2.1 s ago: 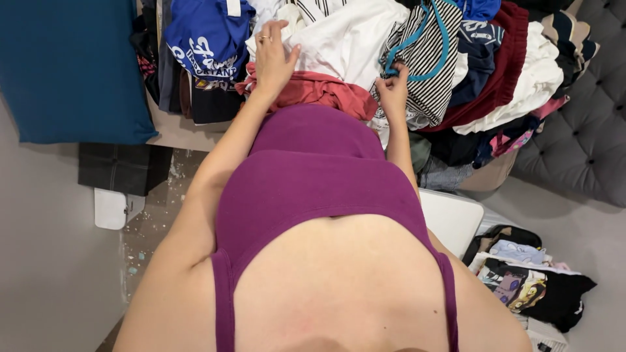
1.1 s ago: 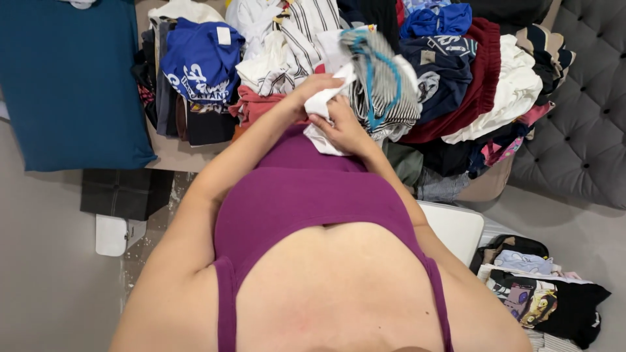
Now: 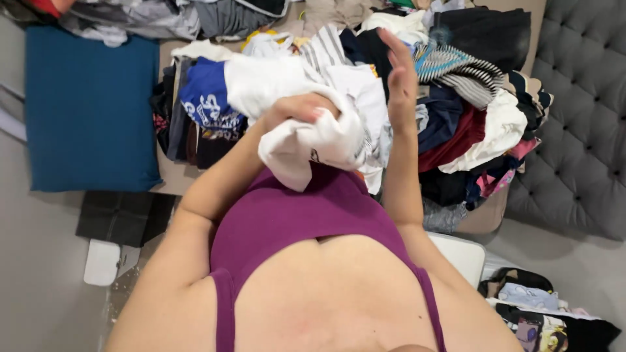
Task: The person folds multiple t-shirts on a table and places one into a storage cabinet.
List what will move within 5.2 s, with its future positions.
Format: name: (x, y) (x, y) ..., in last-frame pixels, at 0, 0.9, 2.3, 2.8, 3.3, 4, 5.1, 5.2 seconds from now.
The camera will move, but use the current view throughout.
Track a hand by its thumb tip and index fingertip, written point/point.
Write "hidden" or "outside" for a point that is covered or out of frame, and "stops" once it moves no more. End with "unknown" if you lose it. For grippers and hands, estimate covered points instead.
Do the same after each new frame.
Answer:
white t-shirt with black line drawing: (298, 117) (493, 282) outside outside outside (402, 324) (401, 315) (404, 318)
left hand: (296, 70)/(315, 63) (470, 180)/(462, 171) unknown
right hand: (396, 66)/(386, 38) outside outside outside outside (362, 336)/(368, 325) outside outside

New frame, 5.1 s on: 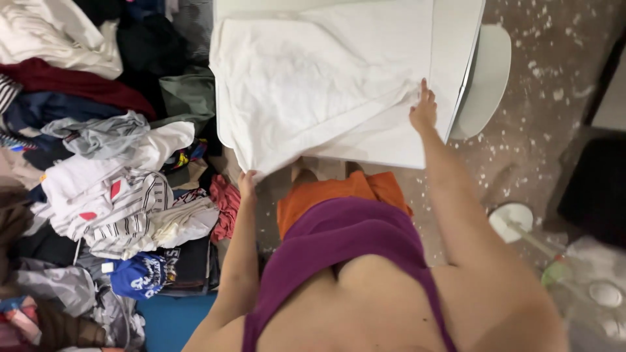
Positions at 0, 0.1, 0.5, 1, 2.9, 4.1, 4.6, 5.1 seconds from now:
white t-shirt with black line drawing: (318, 83) (317, 81) (328, 94) (325, 104) (347, 3) (326, 82) (317, 79) (322, 73)
left hand: (254, 167)/(253, 162) (251, 170)/(244, 163) (234, 176)/(227, 163) (210, 91)/(203, 79) outside (216, 135)/(213, 127) (246, 72)/(240, 59) (252, 64)/(251, 55)
right hand: (410, 106)/(420, 80) (402, 103)/(412, 78) (423, 140)/(433, 133) (440, 116)/(430, 113) unknown

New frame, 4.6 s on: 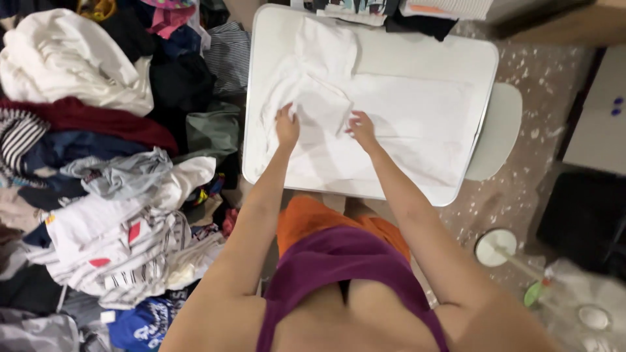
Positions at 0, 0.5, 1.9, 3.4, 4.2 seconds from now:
white t-shirt with black line drawing: (362, 122) (369, 119) (379, 123) (355, 151) (321, 143)
left hand: (294, 114)/(290, 102) (301, 106)/(302, 99) (313, 51)/(296, 53) (303, 147)/(302, 138) (279, 150)/(269, 145)
right hand: (349, 120)/(352, 111) (341, 115)/(342, 108) (448, 83)/(466, 71) (424, 152)/(430, 143) (359, 150)/(372, 139)

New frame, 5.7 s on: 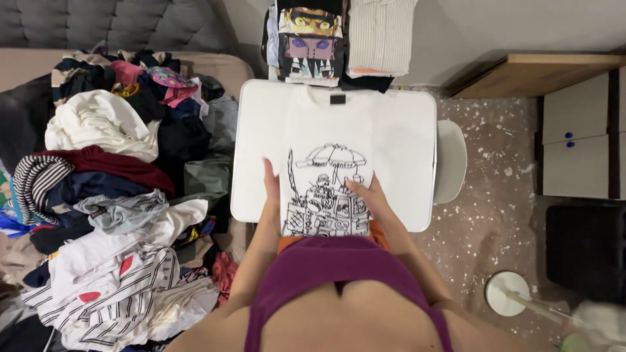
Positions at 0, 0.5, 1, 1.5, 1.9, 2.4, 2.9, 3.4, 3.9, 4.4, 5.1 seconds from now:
white t-shirt with black line drawing: (328, 166) (329, 101) (308, 23) (312, 13) (308, 17) (309, 12) (305, 4) (305, 8) (306, 22) (304, 9) (302, 17)
left hand: (272, 156)/(305, 155) (288, 95)/(298, 92) (279, 33)/(264, 20) outside outside outside outside (277, 41)/(272, 44) (275, 63)/(273, 64) (320, 56)/(310, 25) (320, 58)/(311, 25)
right hand: (348, 181)/(355, 168) (353, 103)/(364, 83) (326, 47)/(343, 35) outside outside (309, 3)/outside (312, 7)/outside (327, 44)/(336, 46) (334, 57)/(338, 60) (282, 5)/outside (276, 9)/outside

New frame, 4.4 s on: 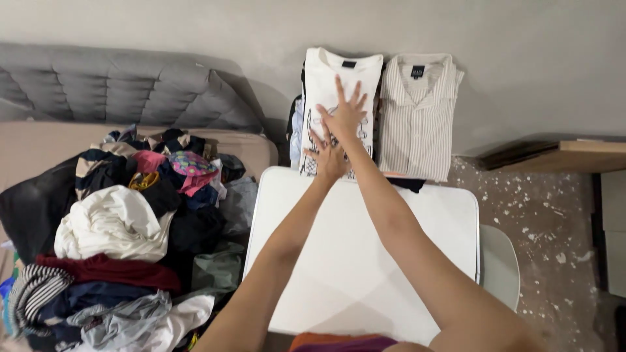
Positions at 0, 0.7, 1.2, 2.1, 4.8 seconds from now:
left hand: (353, 158)/(345, 128) (353, 158)/(346, 123) (337, 326)/(341, 291) outside outside
right hand: (316, 109)/(337, 79) (309, 109)/(322, 74) (338, 315)/(340, 284) outside outside

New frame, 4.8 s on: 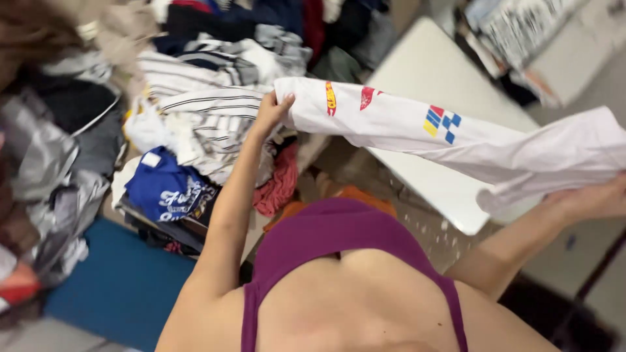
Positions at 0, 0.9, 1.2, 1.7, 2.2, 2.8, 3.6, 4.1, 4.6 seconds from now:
white t-shirt with red and blue Class A print: (440, 132) (450, 184) (479, 162) (458, 157) (434, 165) (432, 170) (422, 165) (424, 162) (425, 160)
left hand: (292, 96)/(290, 93) (379, 108)/(391, 113) (428, 70)/(435, 74) (384, 109)/(375, 113) (357, 144)/(353, 146) (363, 140)/(355, 139) (352, 125)/(347, 125) (381, 102)/(373, 98) (386, 99)/(382, 100)
right hand: outside (561, 249)/(563, 236) (583, 209)/(589, 205) (523, 245)/(529, 239) (466, 246)/(469, 238) (472, 252)/(474, 246) (459, 239)/(458, 237) (468, 205)/(482, 212) (467, 204)/(474, 212)

